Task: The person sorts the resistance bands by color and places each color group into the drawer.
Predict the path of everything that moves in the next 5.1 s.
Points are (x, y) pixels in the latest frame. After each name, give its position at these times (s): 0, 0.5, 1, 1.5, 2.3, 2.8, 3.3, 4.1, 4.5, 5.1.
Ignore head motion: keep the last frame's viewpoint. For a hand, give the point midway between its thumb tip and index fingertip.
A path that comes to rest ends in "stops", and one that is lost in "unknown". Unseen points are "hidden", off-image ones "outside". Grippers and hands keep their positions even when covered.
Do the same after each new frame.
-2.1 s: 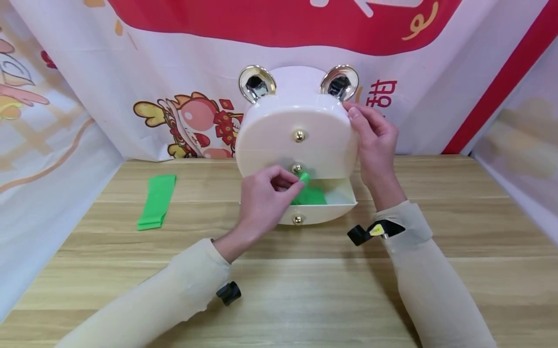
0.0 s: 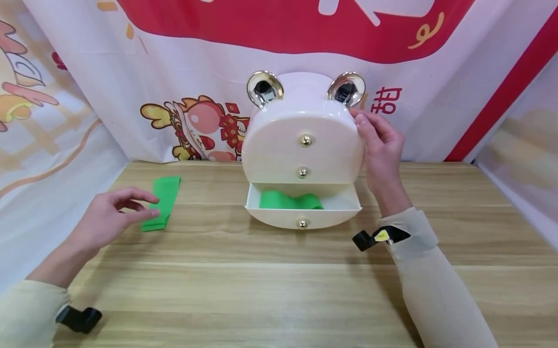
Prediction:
green resistance band: (162, 203) (162, 203) (165, 201) (166, 196) (188, 196) (215, 197) (229, 186) (298, 176) (332, 178) (348, 183)
left hand: (156, 205) (160, 222) (161, 224) (164, 211) (179, 174) (199, 170) (215, 152) (290, 142) (327, 140) (347, 154)

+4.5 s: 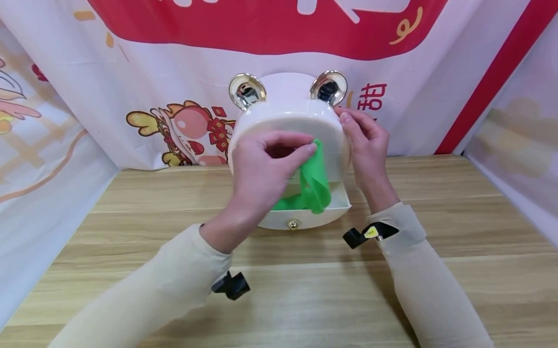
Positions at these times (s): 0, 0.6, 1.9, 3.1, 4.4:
green resistance band: (315, 178) (333, 182) (297, 202) stops
left hand: (309, 140) (331, 153) (279, 196) (281, 226) (291, 222)

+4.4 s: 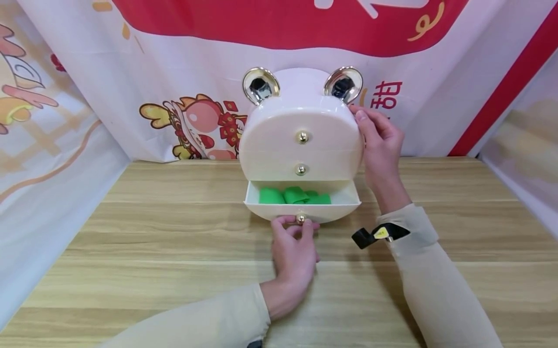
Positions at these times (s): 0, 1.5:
white drawer with gold knob: (302, 209) (300, 190)
left hand: (299, 218) (297, 195)

